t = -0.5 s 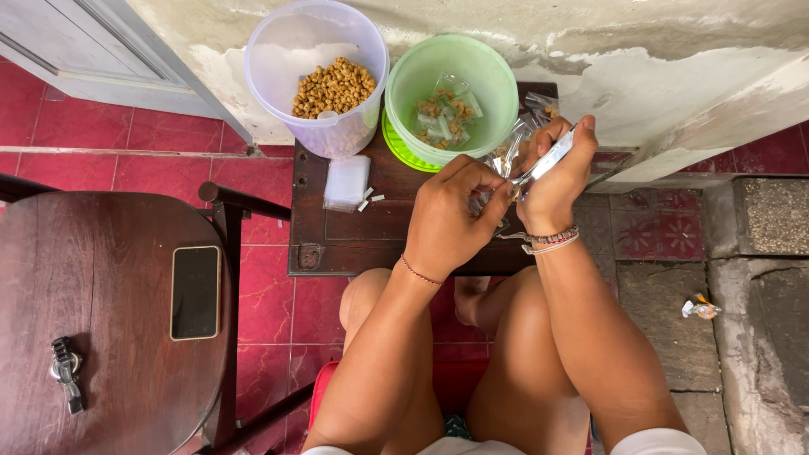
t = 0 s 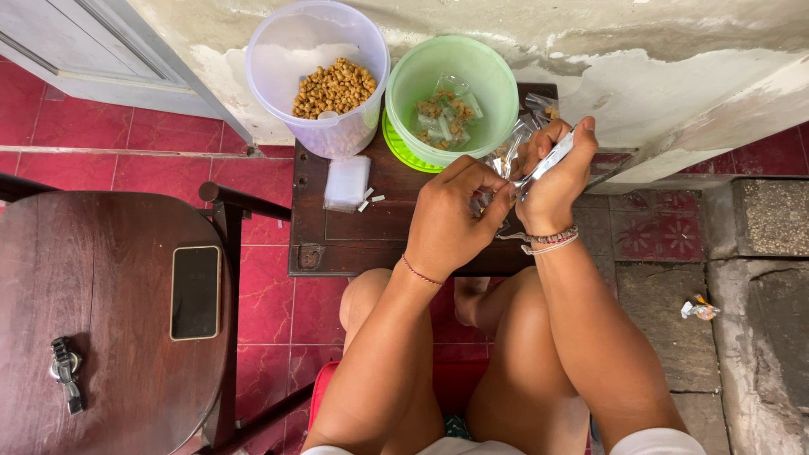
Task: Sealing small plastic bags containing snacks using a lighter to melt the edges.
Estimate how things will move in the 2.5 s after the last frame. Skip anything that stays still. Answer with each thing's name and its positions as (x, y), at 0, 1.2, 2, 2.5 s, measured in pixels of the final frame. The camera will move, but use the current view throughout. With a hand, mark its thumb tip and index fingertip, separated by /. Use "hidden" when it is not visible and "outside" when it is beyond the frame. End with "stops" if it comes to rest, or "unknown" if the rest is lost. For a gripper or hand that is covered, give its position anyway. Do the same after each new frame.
right hand: (596, 121)/(548, 156) (590, 125)/(540, 152) (585, 130)/(531, 162) (587, 125)/(535, 158)

